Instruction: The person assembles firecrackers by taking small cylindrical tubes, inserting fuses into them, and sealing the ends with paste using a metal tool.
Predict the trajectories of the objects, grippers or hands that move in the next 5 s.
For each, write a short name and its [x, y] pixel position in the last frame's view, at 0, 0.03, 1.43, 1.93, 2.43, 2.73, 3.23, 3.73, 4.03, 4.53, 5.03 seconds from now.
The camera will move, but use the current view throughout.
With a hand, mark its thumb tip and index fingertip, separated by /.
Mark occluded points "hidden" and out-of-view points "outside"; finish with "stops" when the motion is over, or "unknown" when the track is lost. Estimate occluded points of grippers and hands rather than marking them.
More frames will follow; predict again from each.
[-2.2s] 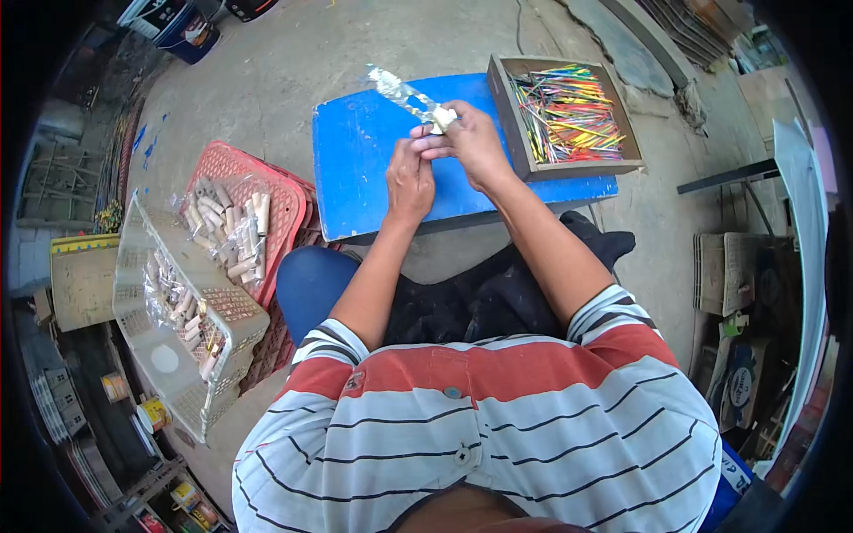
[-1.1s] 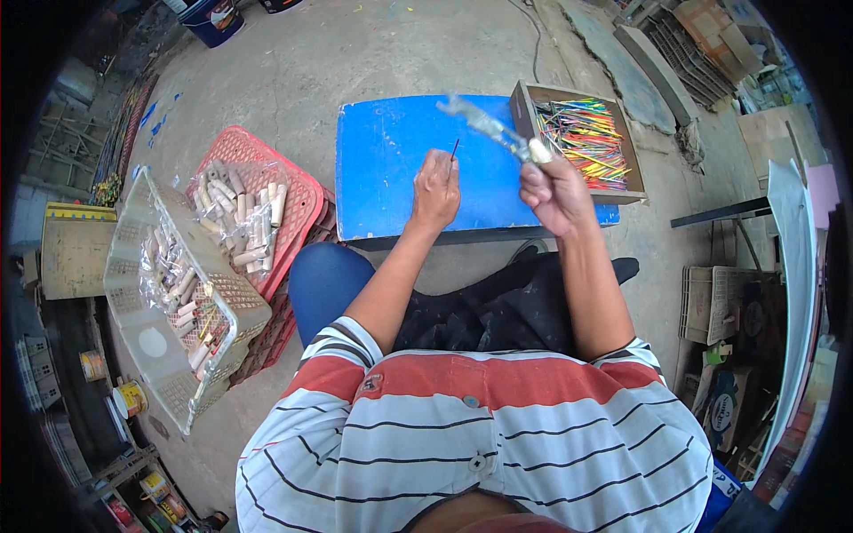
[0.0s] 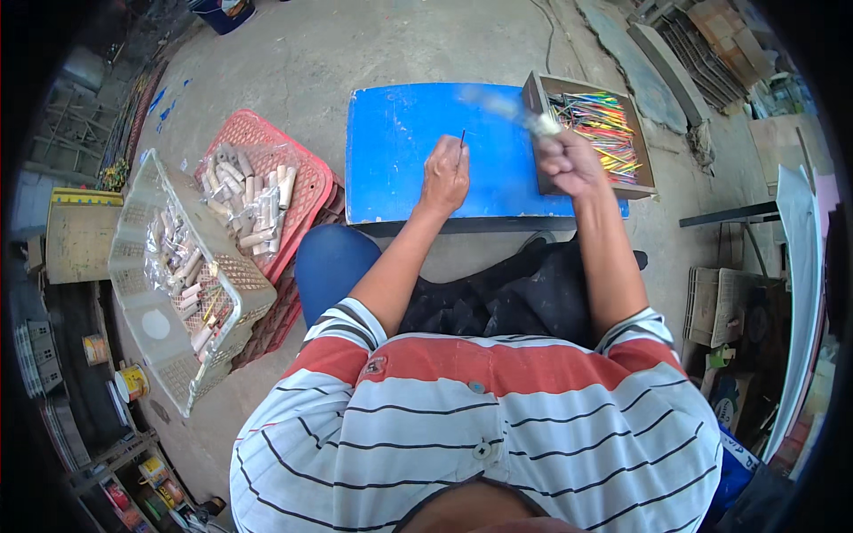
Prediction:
flat metal wrench: [505, 109] [550, 100] [528, 83] [515, 83] [520, 74] [503, 75] [458, 101] [430, 143] [443, 136] [461, 124] [475, 119]
small cardboard tube: hidden hidden [452, 141] [436, 129] hidden hidden hidden hidden hidden hidden hidden
thin red stick: [462, 140] [463, 136] [405, 114] hidden hidden hidden hidden hidden hidden hidden hidden
left hand: [464, 142]/[463, 146] [465, 142]/[463, 146] [422, 118]/[437, 123] [404, 111]/[421, 119] [157, 220]/[154, 211] [206, 293]/[202, 290] [197, 194]/[194, 178] [525, 200]/[527, 164] [526, 194]/[533, 155] [449, 152]/[447, 123] [256, 176]/[246, 175]
right hand: [554, 122]/[547, 123] [568, 115]/[563, 115] [560, 118]/[556, 118] [549, 110]/[542, 110] [550, 105]/[548, 106] [539, 104]/[533, 102] [498, 109]/[497, 108] [448, 150]/[450, 139] [453, 140]/[457, 124] [484, 116]/[484, 110] [514, 108]/[512, 108]

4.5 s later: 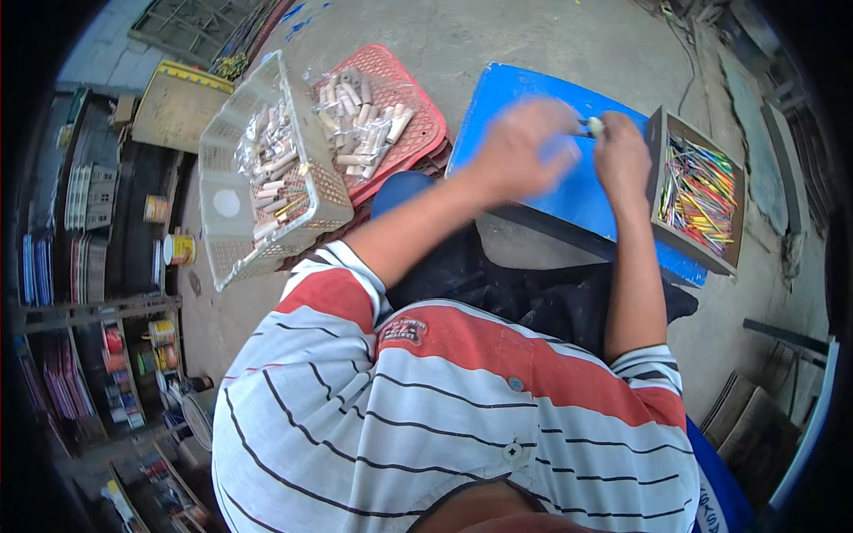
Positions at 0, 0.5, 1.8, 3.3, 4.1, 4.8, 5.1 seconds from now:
flat metal wrench: [580, 128] [595, 129] [632, 135] hidden [667, 200] [615, 175] [636, 163]
small cardboard tube: hidden hidden [439, 67] [577, 157] stops
thin white stick with pink tip: hidden hidden hidden hidden [663, 127] [548, 96] [552, 108]
left hand: [561, 146]/[567, 120] [373, 110]/[364, 106] [412, 66]/[418, 64] [572, 163]/[585, 148] [567, 142]/[574, 117] [561, 97]/[572, 104] [563, 112]/[569, 122]
right hand: [604, 129]/[605, 124] [634, 132]/[632, 131] [665, 117]/[659, 117] [719, 204]/[721, 199] [705, 153]/[702, 147] [625, 124]/[615, 124] [656, 138]/[652, 128]

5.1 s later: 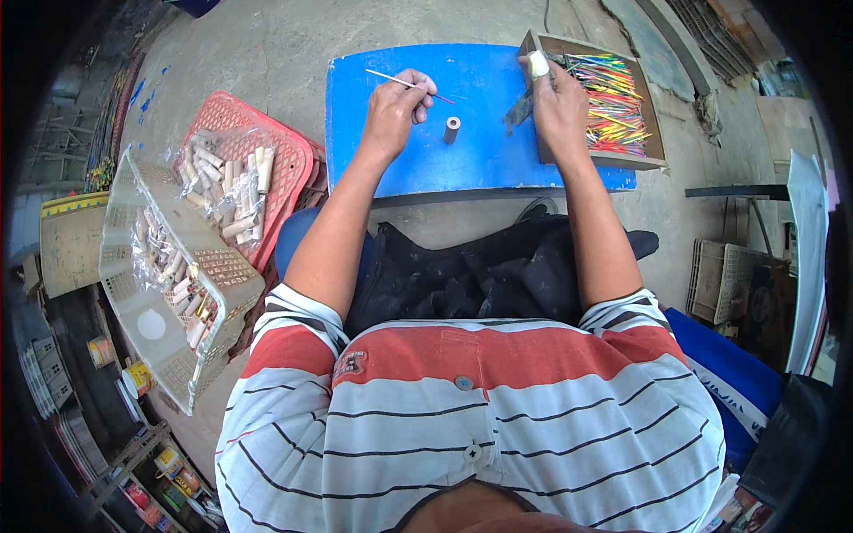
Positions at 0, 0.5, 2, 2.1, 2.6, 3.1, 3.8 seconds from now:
flat metal wrench: [522, 105] [527, 100] [516, 69] [499, 83] [474, 84] [478, 85] [486, 81]
thin white stick with pink tip: [411, 85] [431, 96] [450, 100] [451, 100] hidden hidden [447, 91]
left hand: [424, 84]/[434, 91] [444, 102]/[441, 108] [457, 109]/[452, 112] [458, 110]/[452, 112] [460, 110]/[456, 109] [462, 109]/[456, 111] [458, 105]/[451, 115]
right hand: [537, 71]/[528, 61] [557, 70]/[542, 62] [571, 98]/[546, 99] [562, 103]/[539, 105] [536, 95]/[520, 104] [540, 100]/[527, 109] [545, 97]/[541, 107]

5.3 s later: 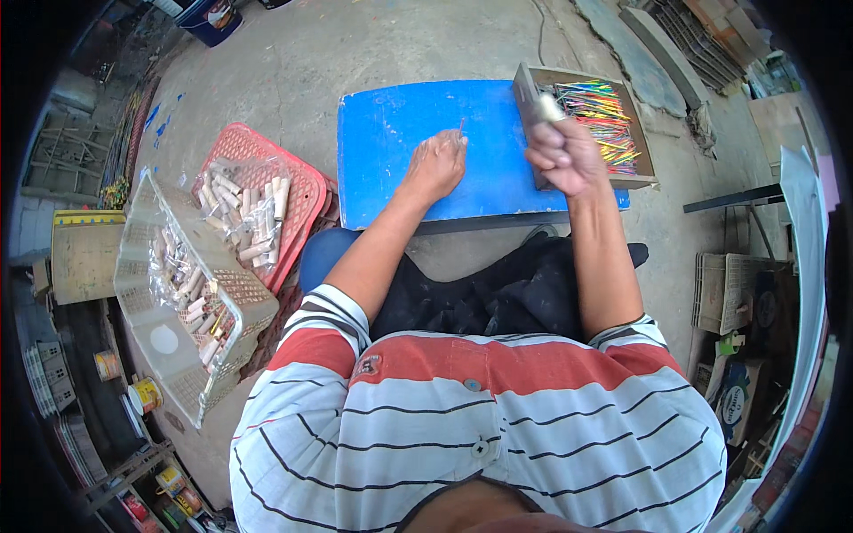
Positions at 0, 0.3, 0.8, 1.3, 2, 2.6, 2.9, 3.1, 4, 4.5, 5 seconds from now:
flat metal wrench: [533, 96] [486, 120] [499, 100] [525, 96] [580, 69] [538, 72] [540, 64] [546, 58] [551, 97] [554, 76] [553, 94]
small cardboard tube: hidden hidden hidden hidden hidden [459, 164] [472, 147] [468, 138] hidden hidden hidden
thin white stick with pink tip: [461, 129] [467, 132] [463, 130] [464, 130] [463, 130] [435, 124] [420, 120] [404, 120] hidden hidden hidden
left hand: [467, 138]/[457, 147] [467, 140]/[458, 146] [466, 138]/[458, 144] [465, 138]/[458, 144] [467, 141]/[459, 149] [460, 140]/[456, 147] [435, 121]/[447, 134] [420, 116]/[434, 127] [206, 299]/[200, 296] [189, 223]/[184, 221] [254, 191]/[243, 189]
right hand: [540, 111]/[533, 117] [535, 118]/[532, 123] [545, 110]/[542, 115] [544, 116]/[538, 121] [567, 102]/[559, 109] [572, 107]/[565, 110] [571, 103]/[564, 105] [572, 98]/[565, 100] [573, 84]/[567, 82] [567, 81]/[555, 79] [576, 81]/[572, 92]

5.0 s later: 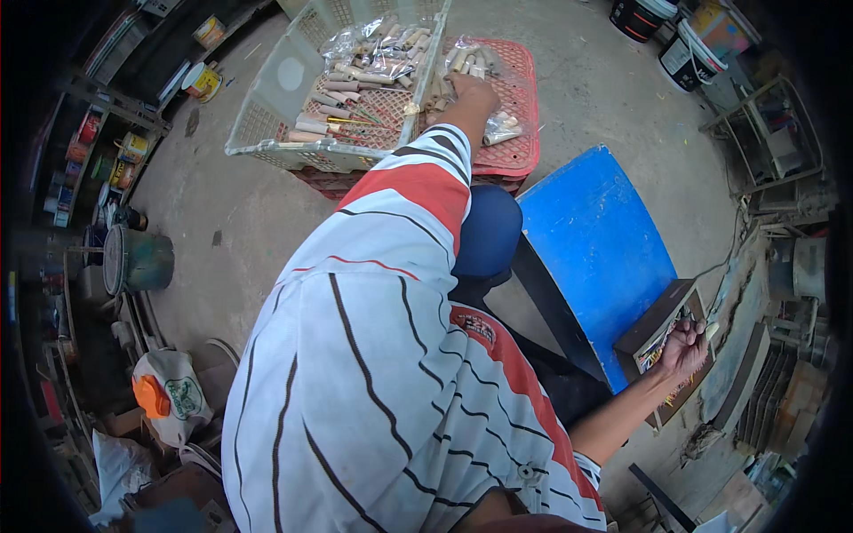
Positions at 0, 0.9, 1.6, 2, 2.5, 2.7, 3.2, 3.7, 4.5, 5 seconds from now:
flat metal wrench: [690, 317] [688, 312] [714, 360] [710, 375] [706, 391] [711, 375] [701, 326] [645, 266] [631, 262] [623, 265]
small cardboard tube: hidden [567, 174] [596, 265] [597, 264] [597, 265] [600, 266] [601, 261] [607, 268] [605, 266] [620, 271]
thin pale stick with dark tip: hidden hidden hidden hidden hidden [719, 353] [705, 315] [658, 257] [646, 251] hidden
left hand: [486, 101]/[478, 88] [594, 159]/[593, 160] [598, 263]/[597, 264] [607, 259]/[602, 268] [609, 260]/[602, 270] [610, 259]/[605, 270] [612, 251]/[606, 267] [616, 250]/[606, 265] [618, 250]/[608, 261] [643, 248]/[650, 246]
right hand: [707, 329]/[699, 330] [706, 330]/[712, 309] [719, 369]/[718, 359] [672, 379]/[669, 376] [689, 387]/[697, 376] [695, 371]/[700, 359] [680, 321]/[683, 314] [627, 273]/[630, 267] [624, 275]/[629, 266] [618, 275]/[625, 263]

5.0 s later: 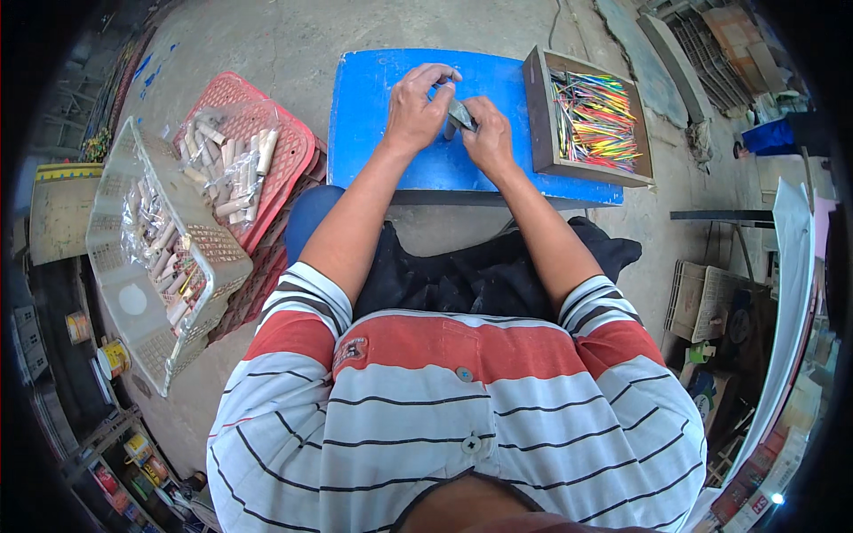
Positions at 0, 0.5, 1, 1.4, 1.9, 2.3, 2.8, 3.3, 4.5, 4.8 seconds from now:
flat metal wrench: [460, 113] [456, 115] [497, 77] [466, 69] [469, 70] [475, 72] [474, 73] [467, 75] [527, 77] [490, 105]
thin pale stick with dark tip: hidden hidden hidden hidden hidden [463, 101] [463, 100] [462, 101] [456, 85] [454, 81]
left hand: [450, 85]/[455, 76] [442, 82]/[446, 82] [447, 79]/[456, 78] [455, 85]/[461, 73] [454, 126]/[451, 112] [459, 124]/[455, 116] unknown
right hand: [466, 124]/[460, 110] [474, 128]/[461, 110] [488, 93]/[487, 76] [468, 83]/[467, 70] [472, 84]/[476, 70] [474, 84]/[484, 71] [478, 86]/[483, 75] [476, 87]/[480, 74] [503, 87]/[505, 79] [498, 109]/[486, 110]

